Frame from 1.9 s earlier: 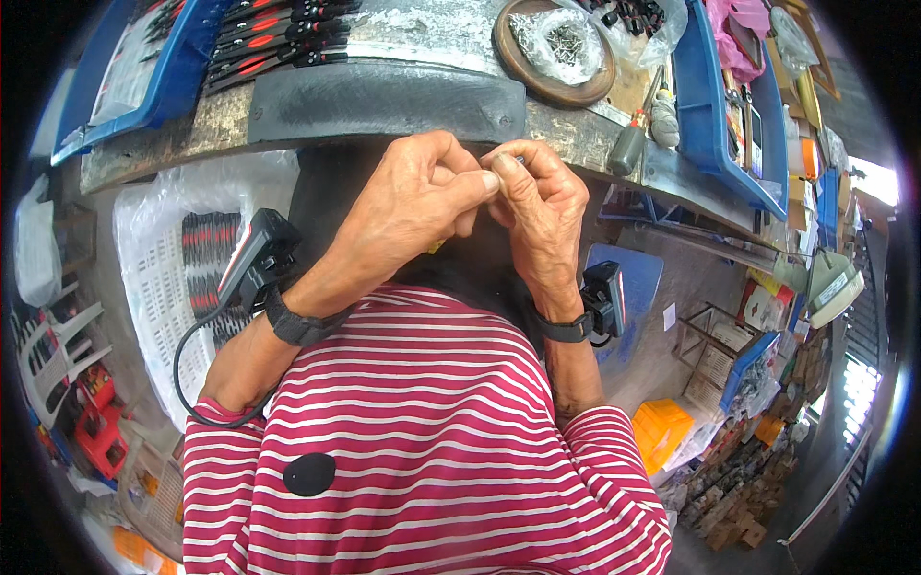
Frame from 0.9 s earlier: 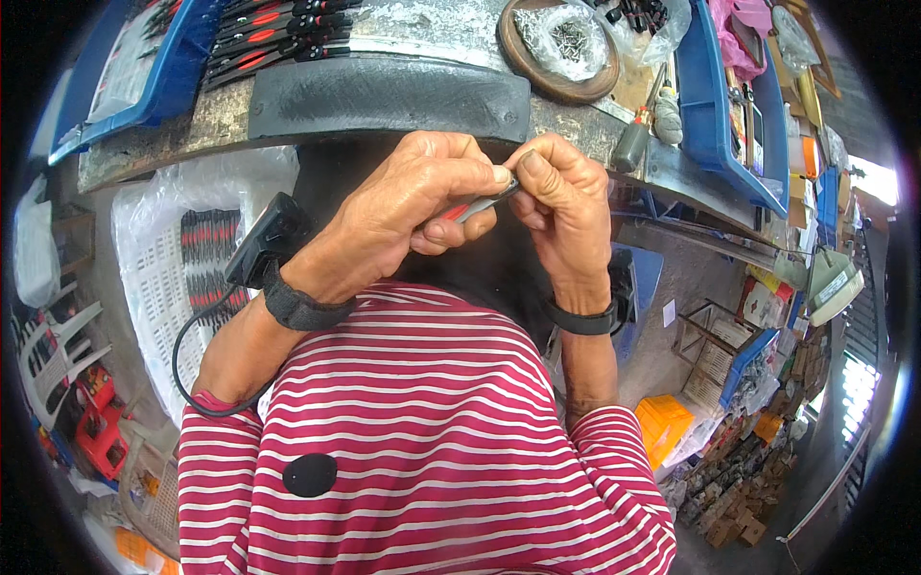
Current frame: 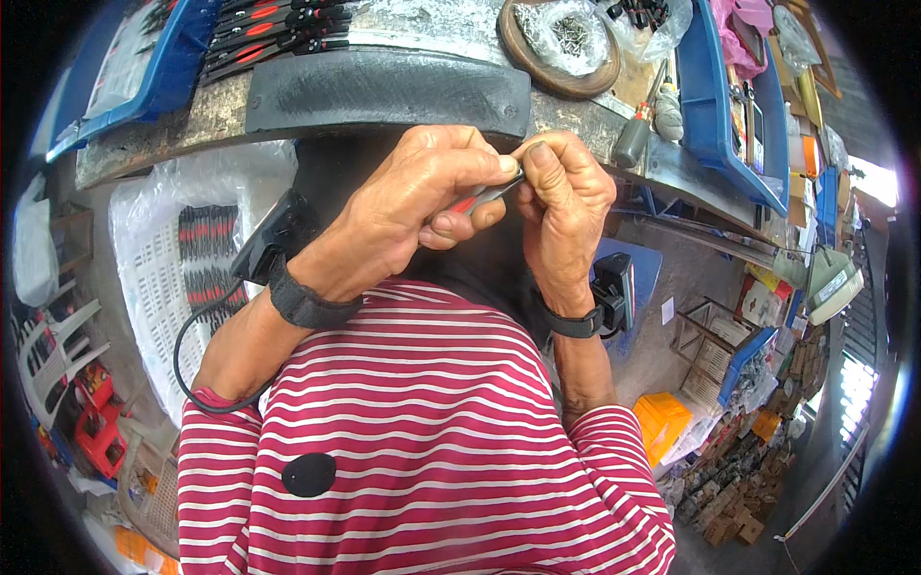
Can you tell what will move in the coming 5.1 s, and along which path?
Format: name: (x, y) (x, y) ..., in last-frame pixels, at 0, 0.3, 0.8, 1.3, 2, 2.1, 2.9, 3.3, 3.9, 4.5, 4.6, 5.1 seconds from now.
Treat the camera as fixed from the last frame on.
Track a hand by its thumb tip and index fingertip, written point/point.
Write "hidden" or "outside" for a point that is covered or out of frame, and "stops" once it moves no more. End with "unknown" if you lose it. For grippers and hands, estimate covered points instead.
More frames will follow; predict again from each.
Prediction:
grey and red drawing compass: (478, 198) (476, 198) (501, 169) (471, 174) (447, 189) (447, 188) (432, 187) (432, 188) (448, 199) (449, 197) (447, 198) (441, 213)
left hand: (506, 158)/(493, 173) (506, 156)/(492, 174) (501, 172)/(487, 176) (457, 187)/(458, 166) (428, 201)/(425, 181) (426, 201)/(424, 181) (423, 202)/(413, 178) (426, 206)/(420, 180) (428, 216)/(423, 199) (433, 214)/(428, 193) (431, 213)/(426, 191) (424, 234)/(428, 202)
right hand: (535, 144)/(519, 159) (532, 142)/(514, 155) (526, 147)/(505, 154) (495, 169)/(486, 164) (458, 200)/(464, 187) (455, 200)/(462, 188) (439, 191)/(437, 180) (440, 188)/(440, 183) (445, 203)/(450, 193) (449, 205)/(453, 189) (447, 210)/(451, 189) (447, 228)/(453, 192)

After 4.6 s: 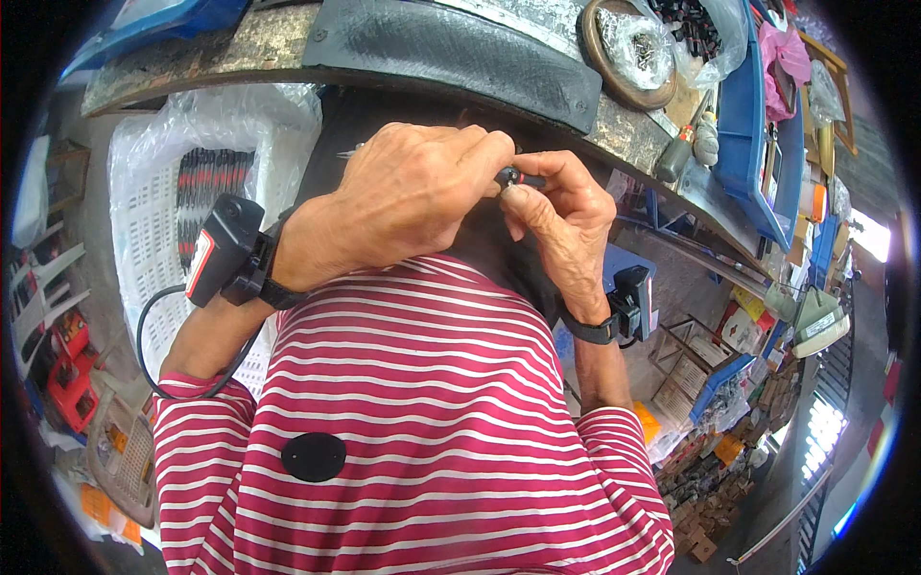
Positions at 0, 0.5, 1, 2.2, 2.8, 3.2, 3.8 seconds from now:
grey and red drawing compass: (507, 177) (498, 190) (499, 202) (493, 169) (492, 172) (492, 167) (486, 166)
left hand: (486, 188)/(489, 166) (476, 209)/(489, 177) (472, 218)/(486, 184) (479, 185)/(470, 163) (472, 185)/(469, 163) (473, 177)/(470, 156) (480, 177)/(476, 156)
right hand: (505, 188)/(508, 169) (502, 206)/(512, 172) (500, 218)/(508, 177) (496, 177)/(503, 163) (503, 160)/(497, 163) (507, 151)/(506, 161) (499, 159)/(502, 162)

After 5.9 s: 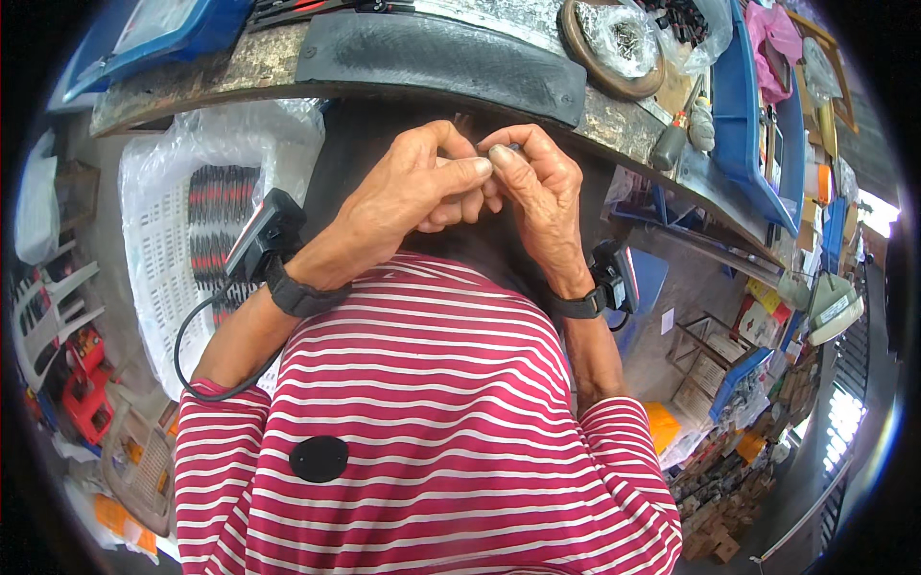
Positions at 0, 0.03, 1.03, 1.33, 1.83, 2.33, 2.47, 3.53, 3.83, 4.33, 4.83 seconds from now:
grey and red drawing compass: (486, 158) (486, 158) (466, 188) (467, 189) (498, 163) (488, 180) (474, 185) outside outside outside outside
left hand: (487, 162)/(477, 169) (486, 160)/(476, 169) (485, 156)/(477, 161) (491, 156)/(476, 163) (499, 163)/(484, 166) (489, 177)/(479, 176) (477, 184)/(481, 171) outside outside outside outside
right hand: (496, 151)/(483, 147) (496, 151)/(483, 147) (504, 144)/(490, 155) (511, 147)/(491, 152) (515, 144)/(495, 155) (503, 164)/(486, 162) (497, 183)/(484, 170) outside outside outside outside

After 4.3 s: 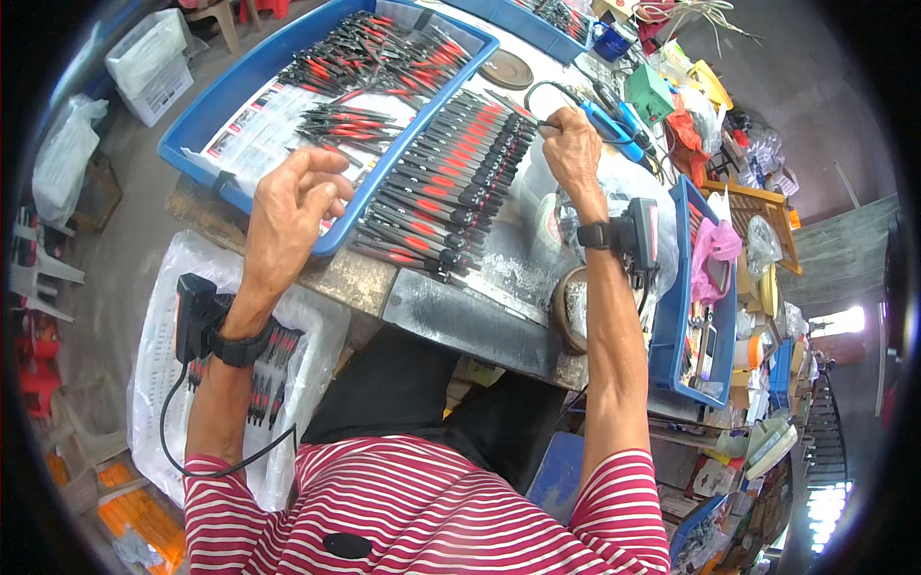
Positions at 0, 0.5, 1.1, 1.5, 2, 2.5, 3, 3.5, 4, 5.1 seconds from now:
grey and red drawing compass: (518, 109) (497, 111) stops
left hand: (332, 187)/(343, 167) (328, 189)/(341, 169) (330, 190)/(343, 172) (329, 185)/(344, 168) (339, 113)/(347, 107) (364, 136)/(378, 128) (356, 139)/(353, 124) (404, 92)/(400, 86) (739, 543)/(722, 510) (548, 405)/(533, 394)
right hand: (545, 129)/(551, 126) (526, 125)/(527, 122) (522, 122)/(524, 116) (543, 134)/(546, 126) (599, 243)/(601, 228) (631, 350)/(635, 335) (642, 365)/(644, 352) (693, 361)/(694, 354) (691, 338)/(690, 331) (687, 333)/(688, 332)

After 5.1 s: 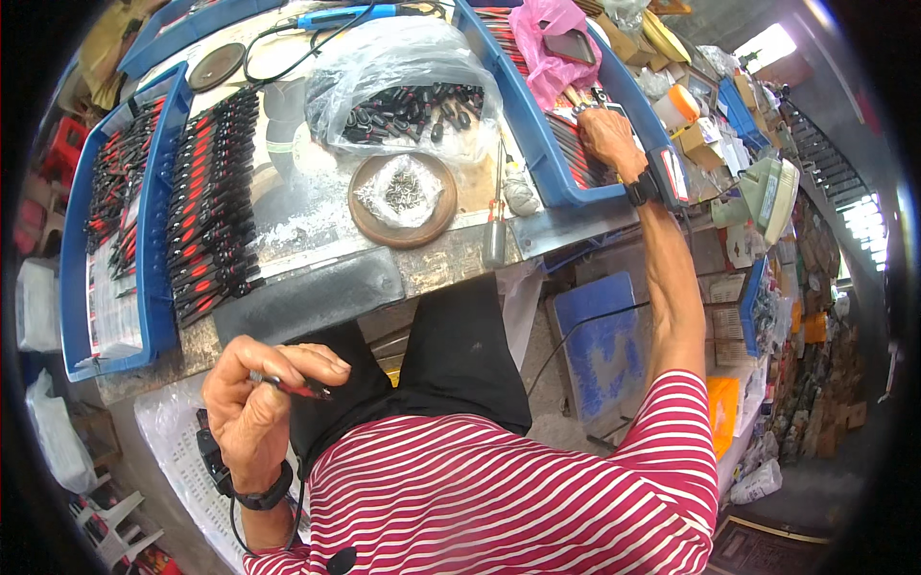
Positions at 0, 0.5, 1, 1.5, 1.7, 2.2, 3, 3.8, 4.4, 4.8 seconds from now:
grey and red compass leg with metal screw: (291, 384) (287, 355) (330, 346) (348, 341) (347, 342) (365, 371) (373, 375) (398, 387) (431, 366) (435, 366)
grey and red pointed compass leg: (580, 141) (549, 134) (370, 363) (388, 357) (392, 350) (380, 367) (379, 374) (406, 388) (438, 367) (441, 366)
left hand: (274, 388)/(288, 372) (286, 372)/(297, 349) (328, 361)/(340, 347) (344, 353)/(356, 342) (344, 350)/(353, 342) (357, 341)/(363, 340) (357, 337)/(365, 340) (404, 346)/(398, 358) (436, 351)/(436, 350) (441, 351)/(441, 346)
right hand: (587, 129)/(588, 126) (550, 145)/(549, 136) (388, 372)/(398, 365) (376, 364)/(375, 351) (382, 355)/(382, 344) (370, 366)/(367, 310) (371, 362)/(363, 310) (415, 328)/(398, 320) (450, 303)/(431, 299) (453, 306)/(434, 299)

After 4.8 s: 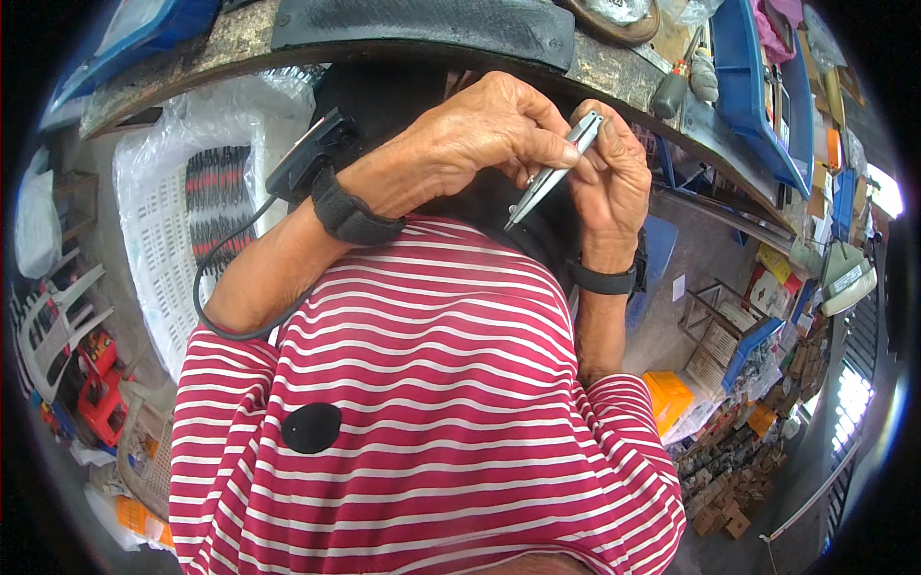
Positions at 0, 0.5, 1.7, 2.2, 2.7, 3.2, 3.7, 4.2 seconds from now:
grey and red compass leg with metal screw: (547, 172) (564, 103) (510, 35) (520, 47) (518, 72) (509, 80) (478, 126) (462, 180)
grey and red pointed compass leg: (555, 177) (570, 108) (517, 41) (527, 55) (522, 82) (511, 87) (479, 130) (464, 184)
black plastic compass head cap: hidden hidden outside (652, 31) (589, 74) (559, 82) (516, 127) (482, 183)
left hand: (580, 156)/(570, 154) (572, 118)/(562, 110) (501, 50)/(495, 30) (522, 66)/(513, 41) (510, 90)/(506, 71) (507, 99)/(506, 78) (470, 144)/(477, 112) (460, 196)/(456, 171)
right hand: (608, 120)/(584, 102) (582, 100)/(572, 93) outside (653, 42)/(653, 30) (599, 84)/(601, 59) (571, 93)/(578, 71) (524, 138)/(522, 114) (492, 192)/(489, 179)

